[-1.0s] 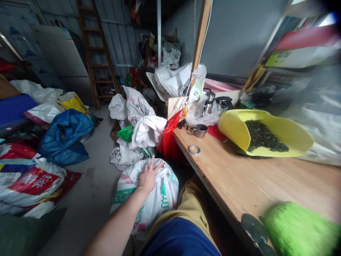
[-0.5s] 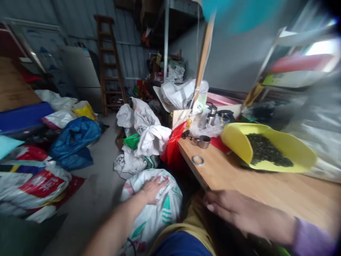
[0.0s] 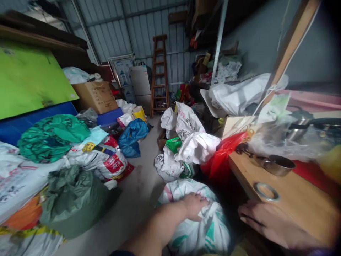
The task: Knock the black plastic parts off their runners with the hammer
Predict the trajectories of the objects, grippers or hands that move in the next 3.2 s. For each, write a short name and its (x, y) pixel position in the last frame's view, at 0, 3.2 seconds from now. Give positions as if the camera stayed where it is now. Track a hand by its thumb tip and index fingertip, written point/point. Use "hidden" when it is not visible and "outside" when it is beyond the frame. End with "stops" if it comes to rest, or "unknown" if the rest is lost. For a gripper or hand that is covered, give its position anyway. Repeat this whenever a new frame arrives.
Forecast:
full white woven sack with green and red print: (194, 217) (178, 218)
left hand: (203, 222)/(209, 204) outside/(178, 247)
right hand: (242, 217)/(239, 218) (244, 208)/(243, 205)

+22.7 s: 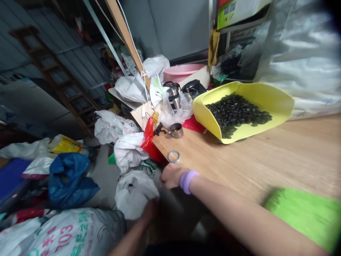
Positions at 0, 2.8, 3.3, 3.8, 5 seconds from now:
plain white open sack: hidden (131, 227) (134, 232) (144, 228) (144, 212)
right hand: (162, 188)/(165, 182) (167, 224)/(160, 223) (171, 226)/(167, 232) (170, 196)/(171, 188) (168, 192)/(169, 184)

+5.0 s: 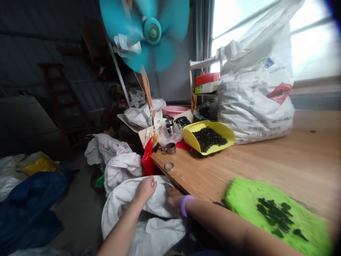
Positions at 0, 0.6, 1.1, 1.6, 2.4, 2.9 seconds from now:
plain white open sack: (143, 215) (145, 210) (145, 210) (144, 213) (149, 215) (141, 202)
left hand: (156, 185)/(154, 186) (160, 174)/(160, 181) (159, 199)/(158, 204) (157, 190)/(158, 197) (149, 188)/(153, 188) (149, 161)/(152, 158)

